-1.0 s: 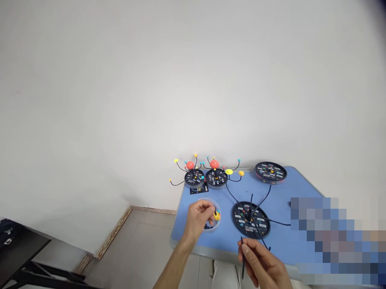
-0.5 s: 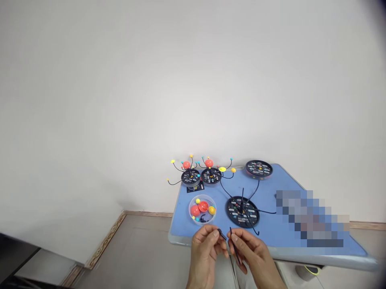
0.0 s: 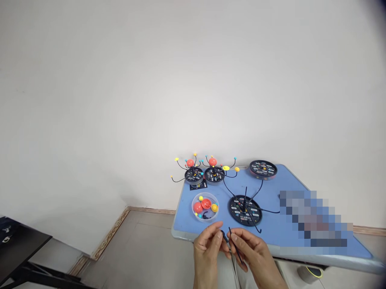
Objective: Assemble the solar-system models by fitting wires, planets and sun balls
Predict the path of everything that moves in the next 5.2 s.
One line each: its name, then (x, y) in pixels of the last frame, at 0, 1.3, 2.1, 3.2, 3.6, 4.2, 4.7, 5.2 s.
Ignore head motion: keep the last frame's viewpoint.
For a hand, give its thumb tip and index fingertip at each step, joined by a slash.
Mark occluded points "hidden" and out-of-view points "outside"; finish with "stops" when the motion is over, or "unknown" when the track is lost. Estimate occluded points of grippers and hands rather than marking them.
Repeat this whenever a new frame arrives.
curved black wire arm: (235, 246) (243, 238) (252, 244) (252, 240) (255, 243) (257, 244) (263, 238) (266, 248)
black plastic ring connector: (224, 236) hidden (227, 254) (231, 252) (231, 250) (233, 252) (236, 245) (241, 250)
left hand: (222, 231)/(223, 225) (229, 253)/(235, 248) (230, 257)/(227, 247) (231, 256)/(231, 245) (227, 252)/(228, 244) (233, 253)/(233, 245) (237, 248)/(232, 238) (240, 252)/(239, 243)
right hand: (231, 233)/(228, 241) (243, 238)/(236, 235) (245, 244)/(241, 253) (248, 237)/(242, 246) (246, 243)/(243, 249) (250, 244)/(247, 250) (257, 237)/(253, 249) (260, 248)/(258, 261)

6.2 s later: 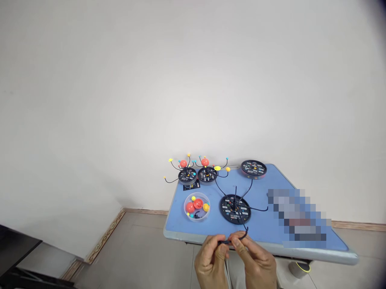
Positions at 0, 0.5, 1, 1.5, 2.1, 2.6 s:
curved black wire arm: (239, 238) (226, 226) (225, 223) (224, 202) stops
black plastic ring connector: (223, 242) (231, 253) (237, 237) (233, 200) (232, 197) (232, 197)
left hand: (224, 242)/(226, 238) (216, 221)/(221, 221) (223, 213)/(222, 219) (220, 197)/(223, 204) stops
right hand: (231, 237)/(229, 244) (227, 228)/(229, 249) (227, 214)/(227, 237) (237, 201)/(236, 202) (236, 196)/(232, 195) (236, 196)/(231, 198)

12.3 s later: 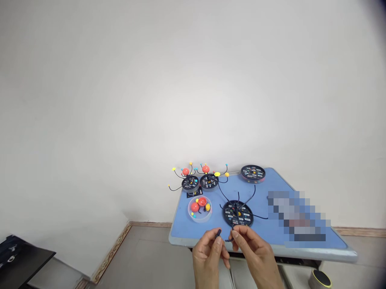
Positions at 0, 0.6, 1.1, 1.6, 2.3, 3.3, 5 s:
short curved black wire arm: (231, 237) (228, 237) (234, 226) (231, 223) (228, 219) (234, 219) (247, 232)
black plastic ring connector: (218, 233) (207, 228) (213, 228) (211, 225) (212, 223) (221, 223) (236, 228)
left hand: (219, 235)/(221, 229) (213, 229)/(215, 223) (215, 234)/(217, 226) (214, 231)/(216, 225) (214, 226)/(215, 224) (220, 226)/(221, 222) (237, 231)/(242, 227)

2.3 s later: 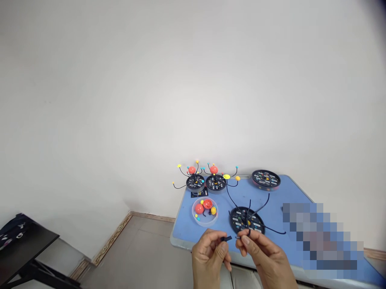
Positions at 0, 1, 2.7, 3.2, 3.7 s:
short curved black wire arm: (245, 236) (257, 239) (269, 253) (254, 209) (253, 209)
black plastic ring connector: (226, 238) (236, 239) (253, 247) (249, 209) (248, 210)
left hand: (227, 240)/(227, 236) (233, 240)/(234, 234) (253, 249)/(257, 242) (233, 206)/(239, 201) (243, 211)/(249, 210)
right hand: (243, 236)/(238, 235) (250, 237)/(245, 240) (263, 254)/(257, 253) (255, 210)/(253, 214) (254, 214)/(252, 217)

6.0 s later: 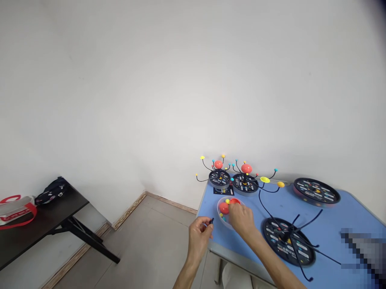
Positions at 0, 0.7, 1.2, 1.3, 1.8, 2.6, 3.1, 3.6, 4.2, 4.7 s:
black plastic ring connector: (211, 222) (232, 231) (285, 276) (282, 271) (289, 270) (290, 267) (294, 273) (287, 267) (289, 269) (287, 272)
tiny curved black wire arm: hidden (248, 238) (290, 280) (293, 277) (293, 273) outside (323, 267) (317, 269) (315, 274) (307, 273)
left hand: (214, 223)/(213, 221) (234, 233)/(236, 230) outside/(289, 287) (288, 281)/(288, 280) (296, 278)/(294, 279) (292, 270)/(288, 273) (299, 276)/(288, 265) (290, 270)/(278, 258) (294, 274)/(283, 264) (284, 275)/(284, 270)

